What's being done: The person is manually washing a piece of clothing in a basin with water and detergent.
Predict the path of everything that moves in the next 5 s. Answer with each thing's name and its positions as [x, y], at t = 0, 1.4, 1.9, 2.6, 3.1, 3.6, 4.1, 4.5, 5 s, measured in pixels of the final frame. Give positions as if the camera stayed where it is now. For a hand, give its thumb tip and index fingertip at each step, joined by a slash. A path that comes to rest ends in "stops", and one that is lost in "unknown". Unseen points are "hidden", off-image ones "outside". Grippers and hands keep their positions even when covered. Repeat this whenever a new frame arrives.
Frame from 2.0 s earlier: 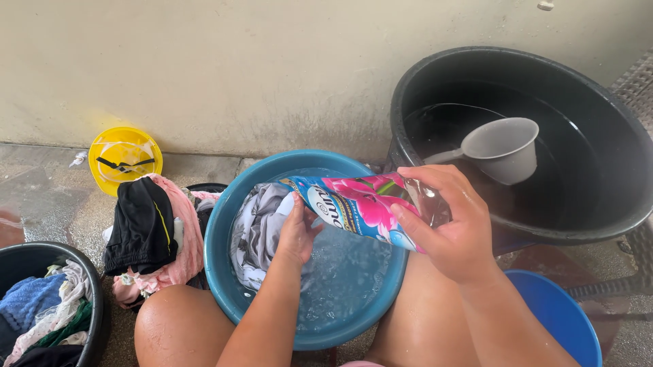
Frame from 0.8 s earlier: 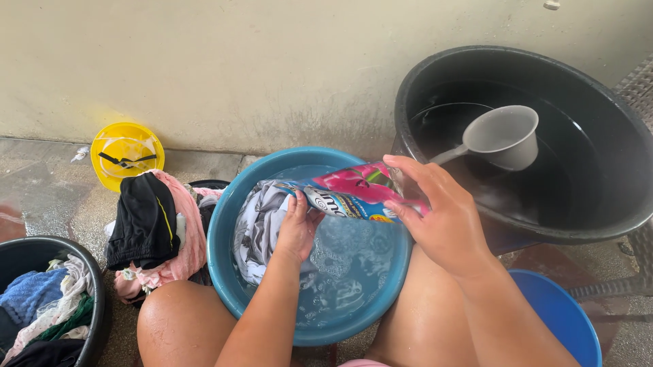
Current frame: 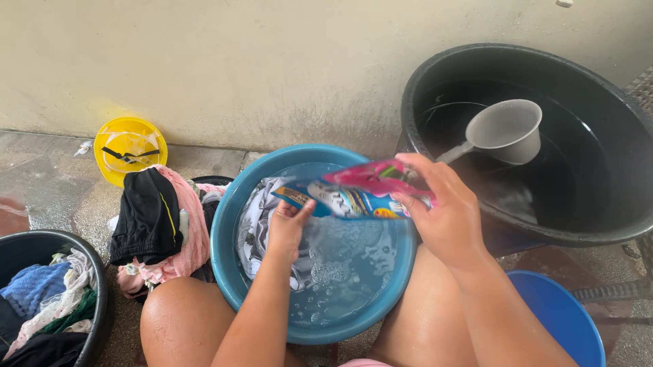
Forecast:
blue and pink Downy pouch: [354, 192] outside outside hidden hidden hidden hidden hidden hidden
grey and white patterned garment: [261, 230] [291, 219] [321, 233] [360, 248] [351, 246] [345, 243] [328, 249] [284, 187] [317, 205]
left hand: [313, 203]/[308, 194] outside [277, 268]/[271, 232] [304, 284]/[300, 278] [319, 293]/[313, 250] [292, 300]/[293, 292] [297, 216]/[302, 210] [228, 141]/[242, 113] [299, 271]/[268, 204]
right hand: [393, 196]/[401, 158] [285, 288]/[271, 256] [353, 277]/[341, 268] [352, 287]/[338, 269] [346, 311]/[331, 251] [336, 311]/[345, 291] [321, 307]/[333, 236] [310, 239]/[321, 210] [332, 163]/[322, 144]

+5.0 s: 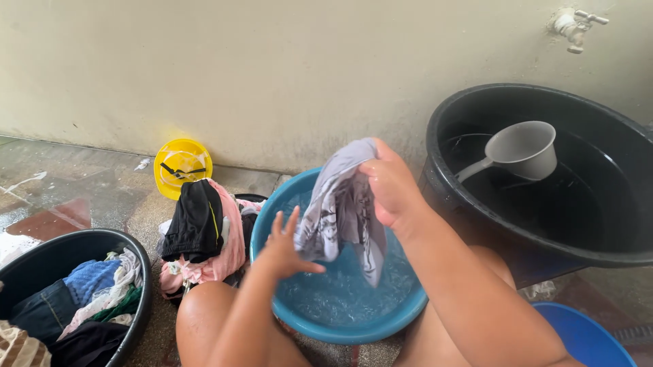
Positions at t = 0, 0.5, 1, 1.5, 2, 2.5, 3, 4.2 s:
grey and white patterned garment: [344, 202] [353, 189] [355, 231] [352, 213] [351, 245] [353, 227] [360, 234] [358, 245]
left hand: [323, 270]/[298, 210] [306, 208]/[315, 196] [330, 226]/[342, 215] [314, 252]/[320, 242] [319, 225]/[327, 224] [325, 198]/[337, 200] [369, 249]/[363, 233] [372, 245]/[367, 246]
right hand: [358, 166]/[351, 151] [397, 186]/[377, 158] [421, 215]/[367, 201] [366, 191]/[362, 185] [378, 218]/[375, 209] [377, 198]/[367, 198] [350, 216]/[343, 219] [340, 220]/[345, 226]

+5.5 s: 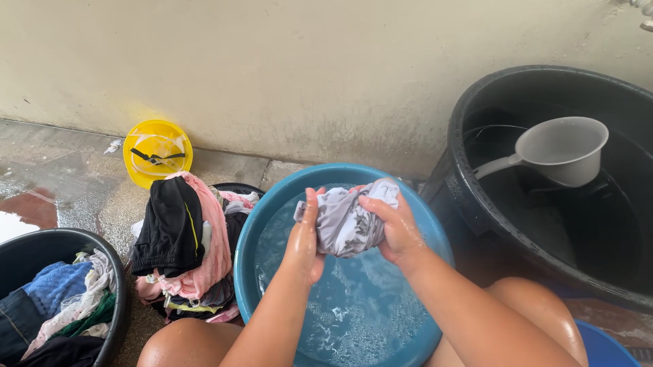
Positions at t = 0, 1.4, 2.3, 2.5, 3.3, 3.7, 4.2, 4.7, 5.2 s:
grey and white patterned garment: [348, 219] [378, 236] [380, 256] [370, 283] [396, 283] [470, 295] [636, 350] outside [569, 366]
left hand: [319, 198]/[327, 202] [331, 232]/[342, 207] [429, 302]/[415, 299] [423, 336]/[418, 336] [415, 332]/[428, 337] [446, 312]/[448, 322] [595, 362]/[590, 324] outside/[624, 322] outside/[636, 359]
right hand: [363, 201]/[364, 190] [367, 194]/[371, 171] [357, 214]/[350, 208] [339, 270]/[330, 270] [380, 237]/[368, 237] [568, 290]/[550, 255] outside outside [543, 363]/[579, 352]

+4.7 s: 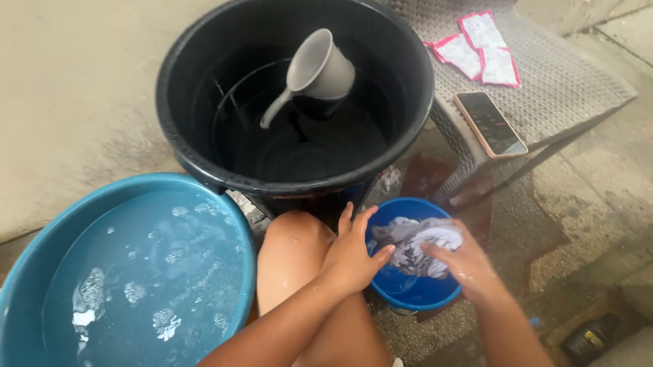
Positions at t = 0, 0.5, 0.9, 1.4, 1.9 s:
grey and white patterned garment: [418, 247] [398, 248] [411, 260] [411, 260] hidden
left hand: [391, 252]/[368, 208] [384, 250]/[384, 229] [308, 226]/[324, 219] [112, 296]/[146, 273] outside/[24, 340]
right hand: [423, 247]/[431, 226] [378, 259]/[394, 234] [336, 253]/[325, 251] [172, 315]/[150, 320] outside

